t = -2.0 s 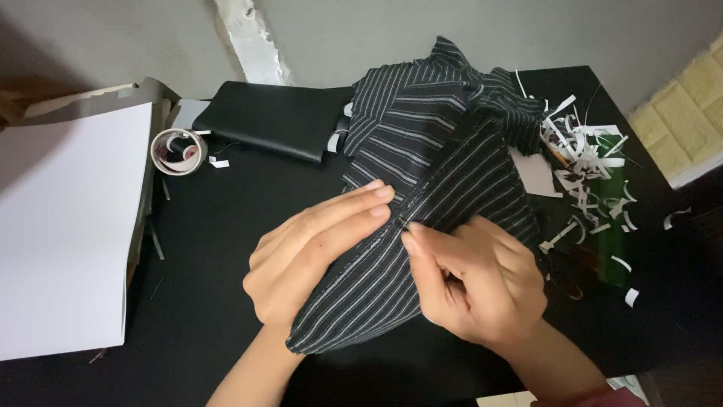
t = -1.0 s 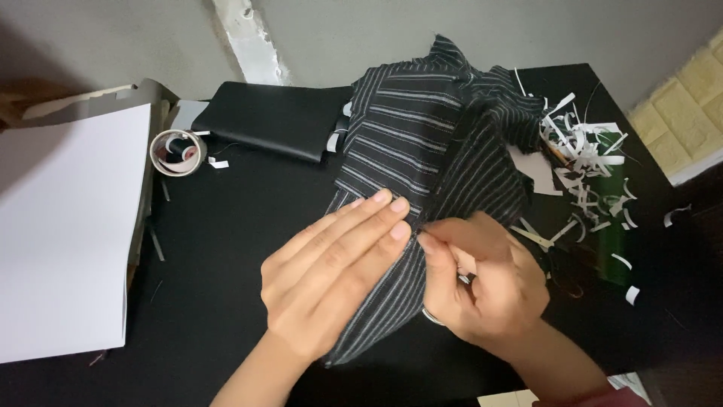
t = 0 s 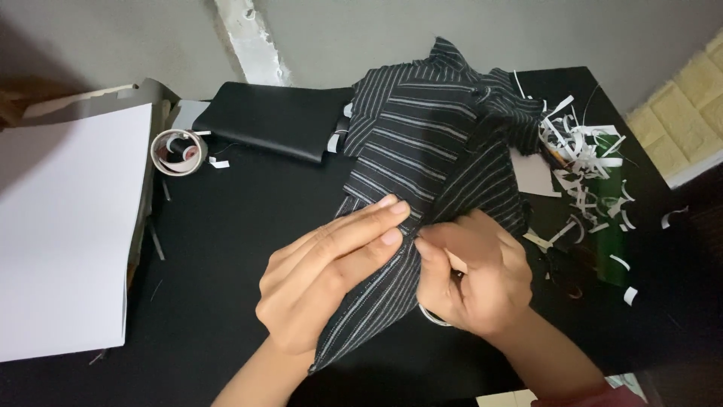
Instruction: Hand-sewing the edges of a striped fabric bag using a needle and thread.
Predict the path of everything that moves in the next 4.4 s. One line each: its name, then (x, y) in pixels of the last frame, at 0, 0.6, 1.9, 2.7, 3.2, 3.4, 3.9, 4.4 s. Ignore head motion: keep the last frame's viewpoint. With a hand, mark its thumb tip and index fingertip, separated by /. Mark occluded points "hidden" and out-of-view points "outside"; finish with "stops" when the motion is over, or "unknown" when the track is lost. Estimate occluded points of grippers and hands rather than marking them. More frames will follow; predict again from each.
black striped fabric bag: (416, 210) (416, 211) (421, 207) (416, 194) (397, 201) (398, 201) (402, 200) (417, 195)
sewing needle with thread: (413, 237) (410, 234) (420, 242) (420, 226) (403, 223) (402, 223) (409, 225) hidden
left hand: (400, 249)/(398, 232) (392, 248)/(395, 229) (415, 247)/(412, 246) (408, 239)/(415, 231) (373, 237)/(380, 219) (369, 244)/(384, 220) (382, 225)/(387, 212) (403, 226)/(416, 212)
right hand: (424, 245)/(430, 235) (419, 245)/(423, 234) (433, 239)/(437, 234) (430, 214)/(432, 218) (411, 220)/(417, 222) (412, 223)/(416, 222) (416, 221)/(421, 226) (460, 195)/(436, 212)

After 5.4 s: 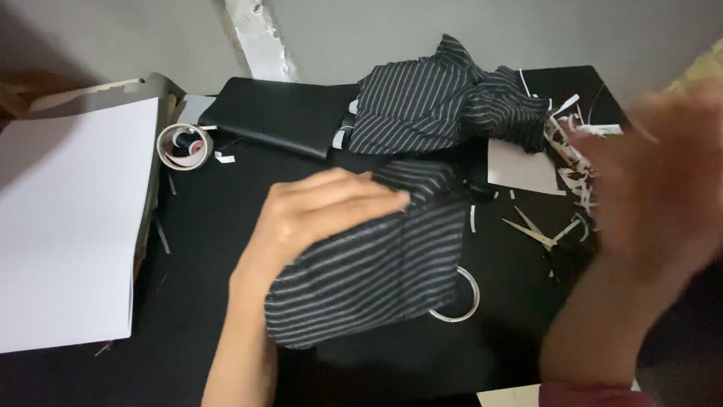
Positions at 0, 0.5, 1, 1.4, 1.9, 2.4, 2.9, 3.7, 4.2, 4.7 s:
black striped fabric bag: (373, 254) (311, 227) (359, 259) (370, 262) (380, 283) (389, 263) (389, 263) (390, 260) (375, 255) (385, 258)
sewing needle with thread: hidden hidden hidden (407, 232) (410, 237) (414, 241) (408, 260) (398, 268) (419, 218) (425, 229)
left hand: (391, 228)/(403, 212) (238, 213)/(302, 175) (330, 235)/(364, 224) (377, 244)/(395, 243) (415, 259)/(425, 246) (390, 246)/(410, 236) (376, 262)/(407, 237) (394, 253)/(416, 229) (379, 247)/(411, 224) (398, 246)/(419, 229)

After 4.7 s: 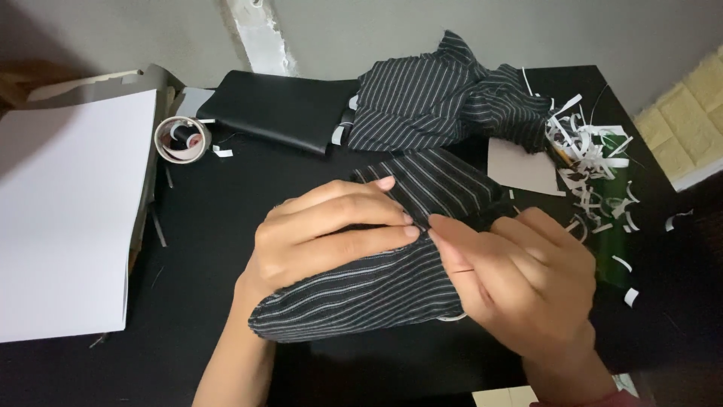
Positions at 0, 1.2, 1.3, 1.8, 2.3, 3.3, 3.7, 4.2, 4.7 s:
black striped fabric bag: (384, 260) (363, 274) (365, 281) (357, 303) (356, 307) (358, 324) (352, 314) (356, 307) (358, 309)
sewing needle with thread: (426, 231) hidden hidden (402, 265) (401, 265) (413, 293) (404, 271) (406, 260) (406, 271)
left hand: (397, 249)/(419, 232) (361, 218)/(393, 220) (367, 234)/(397, 234) (357, 246)/(397, 257) (356, 256)/(398, 267) (361, 275)/(406, 292) (348, 260)/(398, 269) (352, 253)/(399, 268) (362, 252)/(403, 269)
right hand: (441, 226)/(443, 222) (647, 151)/(627, 187) (563, 203)/(533, 209) (426, 221)/(408, 255) (414, 219)/(407, 257) (398, 276)/(411, 284) (406, 264)/(405, 264) (404, 227)/(413, 254) (397, 245)/(409, 264)

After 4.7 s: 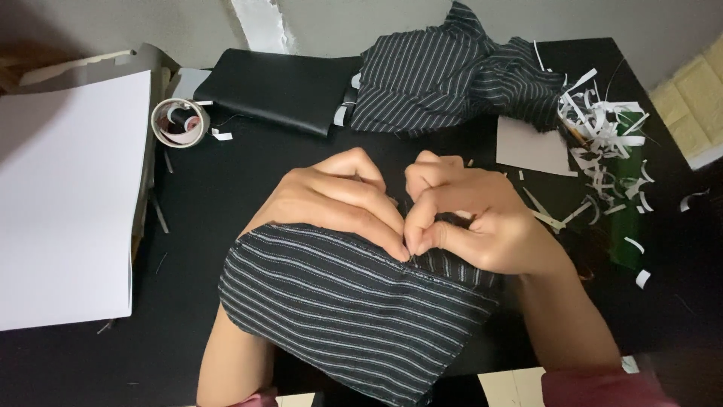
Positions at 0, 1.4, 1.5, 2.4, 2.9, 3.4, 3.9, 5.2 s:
black striped fabric bag: (361, 300) (339, 271) (340, 274) (355, 229) (327, 153) (304, 132) (387, 215) (373, 310)
sewing needle with thread: (411, 258) (400, 209) (402, 214) (393, 180) hidden hidden hidden (427, 263)
left hand: (366, 240)/(408, 256) (366, 213)/(385, 217) (365, 218)/(386, 222) (375, 180)/(390, 171) (277, 101)/(297, 95) (244, 82)/(260, 78) (353, 197)/(386, 174) (378, 260)/(424, 265)
right hand: (402, 231)/(415, 250) (415, 210)/(412, 218) (420, 211)/(416, 215) (419, 169)/(405, 186) outside/(687, 183) unknown

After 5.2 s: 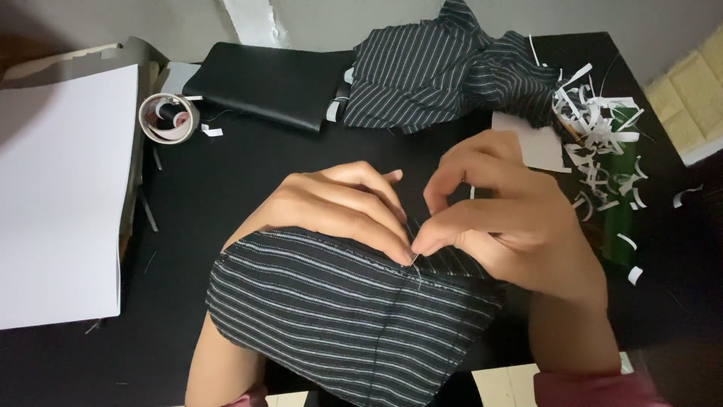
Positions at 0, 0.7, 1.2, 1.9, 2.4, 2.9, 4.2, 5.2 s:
black striped fabric bag: (356, 311) (362, 319) (346, 311) (350, 307) (327, 238) (324, 204) (381, 235) (416, 218)
sewing needle with thread: (415, 261) (423, 284) (407, 258) (437, 223) hidden hidden (403, 216) (421, 236)
left hand: (360, 259)/(409, 263) (388, 274)/(421, 283) (358, 266)/(402, 261) (349, 264)/(399, 266) (318, 201)/(353, 183) (296, 149)/(331, 137) (365, 232)/(388, 207) (400, 262)/(414, 238)
right hand: (422, 212)/(419, 250) (413, 253)/(426, 278) (402, 257)/(405, 253) (466, 179)/(455, 199) (599, 159)/(583, 163) unknown

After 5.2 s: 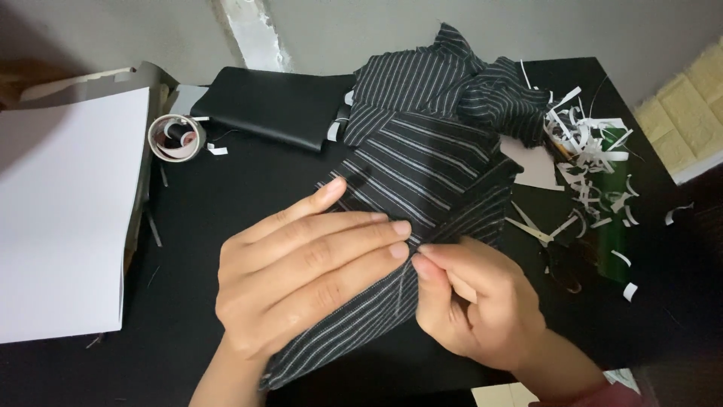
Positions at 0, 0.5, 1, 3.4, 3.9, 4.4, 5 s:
black striped fabric bag: (409, 232) (414, 231) (403, 205) (293, 232) (308, 249) (321, 259) (357, 267)
left hand: (392, 270)/(405, 249) (396, 274)/(409, 252) (419, 267)/(426, 246) (279, 181)/(315, 173) (231, 225)/(318, 190) (294, 219)/(330, 211) (339, 239)/(366, 233)
right hand: (421, 267)/(427, 252) (425, 269)/(434, 253) (448, 229)/(441, 254) unknown

